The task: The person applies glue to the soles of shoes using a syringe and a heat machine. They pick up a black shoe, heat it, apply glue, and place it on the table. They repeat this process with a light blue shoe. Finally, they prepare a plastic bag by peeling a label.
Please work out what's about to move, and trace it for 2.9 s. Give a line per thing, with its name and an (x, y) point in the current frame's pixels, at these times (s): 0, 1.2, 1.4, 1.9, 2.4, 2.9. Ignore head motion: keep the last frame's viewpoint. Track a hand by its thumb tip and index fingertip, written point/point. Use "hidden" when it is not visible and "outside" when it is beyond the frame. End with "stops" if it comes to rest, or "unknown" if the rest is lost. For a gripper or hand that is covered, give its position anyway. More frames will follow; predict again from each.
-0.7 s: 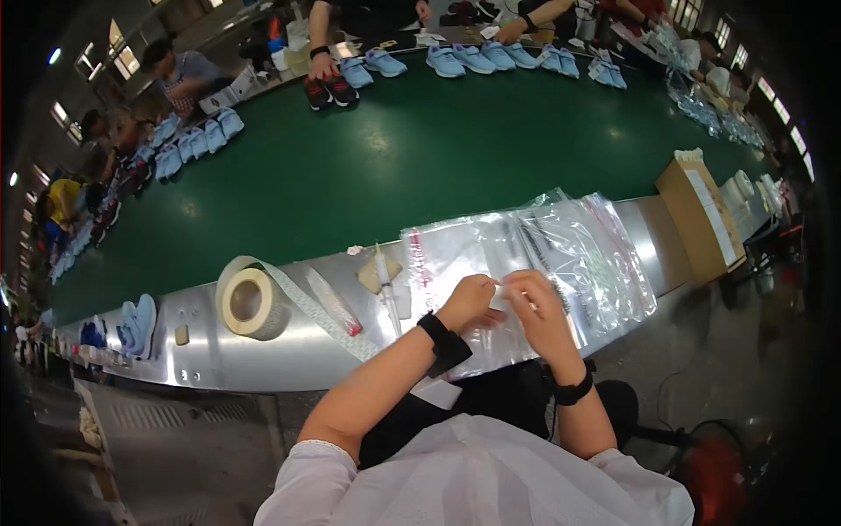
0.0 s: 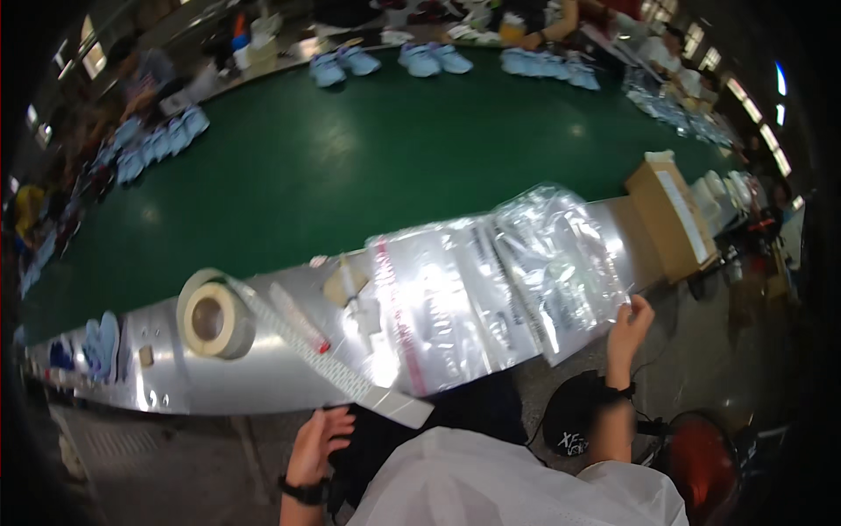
clear plastic bag: (440, 302) (440, 302) (439, 296) (443, 289) (443, 290) (545, 270)
small white label: hidden (303, 396) (336, 372) (419, 310) (461, 309) (553, 269)
white label strip on a roll: (305, 348) (289, 367) (245, 359) stops
left hand: (318, 409)/(345, 416) (304, 404)/(309, 402) (398, 398)/(396, 368) (414, 311)/(441, 313) (442, 288)/(464, 306) (380, 356)/(397, 346)
right hand: (621, 305)/(626, 298) (373, 398)/(380, 391) (416, 347)/(433, 335) (461, 316)/(461, 318) (454, 360)/(456, 332) (592, 296)/(583, 295)

